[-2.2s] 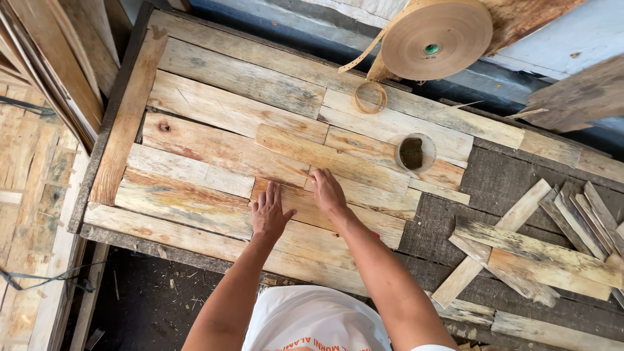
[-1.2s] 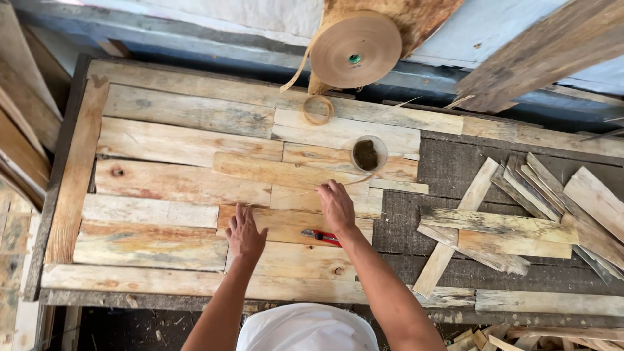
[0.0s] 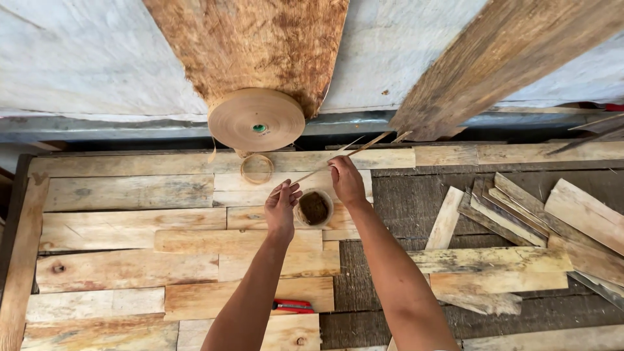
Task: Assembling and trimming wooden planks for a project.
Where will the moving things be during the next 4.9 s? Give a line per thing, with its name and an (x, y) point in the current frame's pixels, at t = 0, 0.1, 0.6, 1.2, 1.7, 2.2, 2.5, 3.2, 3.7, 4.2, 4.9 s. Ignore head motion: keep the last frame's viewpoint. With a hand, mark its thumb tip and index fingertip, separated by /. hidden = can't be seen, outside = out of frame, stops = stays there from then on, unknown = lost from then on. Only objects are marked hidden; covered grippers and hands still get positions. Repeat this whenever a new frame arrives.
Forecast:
red utility knife: (290, 306) (290, 306) (290, 306) (290, 306) (290, 306) (276, 298) (276, 295) (266, 294) (265, 299) (268, 298) (221, 297)
left hand: (285, 185)/(290, 181) (291, 175)/(296, 171) (313, 158)/(312, 150) (292, 181)/(295, 174) (253, 229)/(253, 225) (235, 298)/(229, 280) (236, 303)/(231, 280) (223, 299)/(200, 273) (223, 299)/(203, 271) (223, 299)/(203, 271) (201, 300)/(193, 275)
right hand: (332, 168)/(331, 162) (337, 159)/(336, 148) (336, 162)/(332, 156) (339, 165)/(335, 163) (336, 208)/(336, 207) (274, 312)/(274, 292) (277, 307)/(275, 291) (262, 305)/(265, 290) (262, 309)/(267, 297) (265, 309)/(270, 296) (217, 310)/(220, 294)

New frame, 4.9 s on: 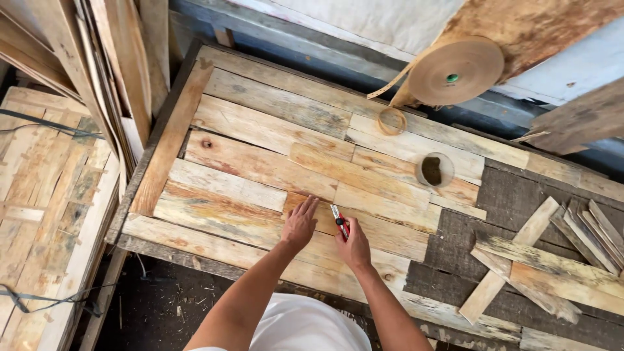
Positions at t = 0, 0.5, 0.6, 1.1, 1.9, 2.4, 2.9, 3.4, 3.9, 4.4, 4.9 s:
red utility knife: (341, 223) (313, 201) (312, 200) (309, 199) (307, 198) (306, 200) (306, 200) (306, 199) (317, 201) (343, 208) (339, 209)
left hand: (316, 222)/(316, 198) (273, 196)/(259, 171) (273, 195)/(259, 171) (272, 196)/(260, 172) (264, 173)/(250, 151) (253, 163)/(237, 145) (254, 164)/(237, 145) (262, 169)/(238, 145) (264, 174)/(247, 149) (263, 175)/(254, 153) (263, 175)/(254, 154)
right hand: (340, 232)/(346, 219) (314, 209)/(316, 194) (313, 209)/(315, 195) (310, 208)/(312, 194) (308, 208)/(310, 194) (307, 208)/(308, 194) (307, 208)/(309, 196) (308, 207)/(308, 194) (317, 209)/(319, 197) (341, 218)/(346, 204) (337, 219)/(342, 206)

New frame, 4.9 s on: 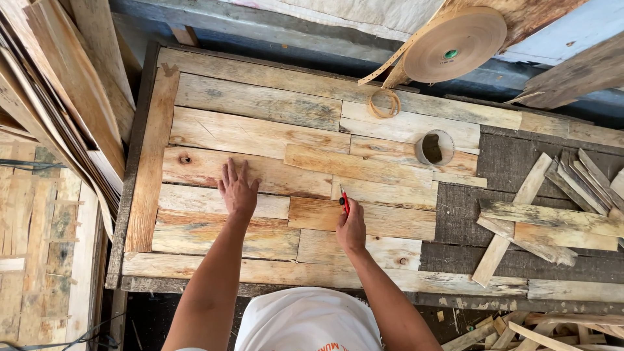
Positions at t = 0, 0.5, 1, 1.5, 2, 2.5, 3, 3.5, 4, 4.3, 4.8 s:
red utility knife: (345, 203) (345, 207) (347, 174) (349, 165) (357, 179) (363, 245) (425, 252) (501, 230) (517, 223) (498, 222) (441, 214)
long tan veneer strip with rounded end: (358, 167) (358, 167) (357, 166) (359, 164) (361, 169) (370, 228) (432, 243) (515, 232) (534, 228) (529, 226) (529, 226)
left hand: (259, 180)/(244, 159) (272, 183)/(262, 167) (292, 190)/(288, 174) (292, 190)/(286, 176) (283, 184)/(277, 175) (298, 207)/(303, 208) (348, 218)/(352, 220) (404, 230)/(400, 228) (412, 230)/(406, 227) (405, 229)/(400, 226) (377, 214)/(373, 211)
right hand: (344, 212)/(347, 199) (344, 215)/(347, 202) (344, 181)/(352, 176) (348, 177)/(354, 170) (354, 185)/(362, 176) (358, 244)/(364, 235) (411, 252)/(413, 245) (476, 231)/(483, 223) (489, 223)/(498, 217) (468, 217)/(477, 209) (416, 215)/(424, 208)

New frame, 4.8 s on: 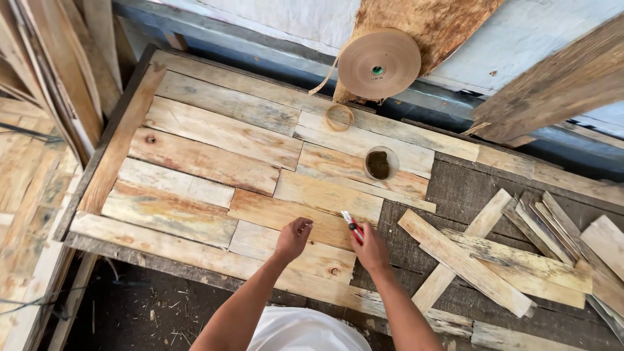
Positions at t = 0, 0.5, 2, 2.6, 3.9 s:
red utility knife: (354, 229) (327, 209) (329, 214) stops
clear plastic cup with dark sponge: (380, 163) (380, 163) (350, 163) (283, 154) (272, 153)
small coil of brown paper tape: (338, 118) (338, 118) (338, 118) (338, 118) (331, 129)
left hand: (311, 225)/(310, 223) (295, 210)/(296, 209) (274, 217)/(272, 217) (226, 195)/(229, 196) (220, 166)/(225, 166)
right hand: (351, 236)/(362, 230) (329, 220)/(336, 214) (348, 181)/(350, 180) (279, 173)/(284, 172) (323, 142)/(327, 140)

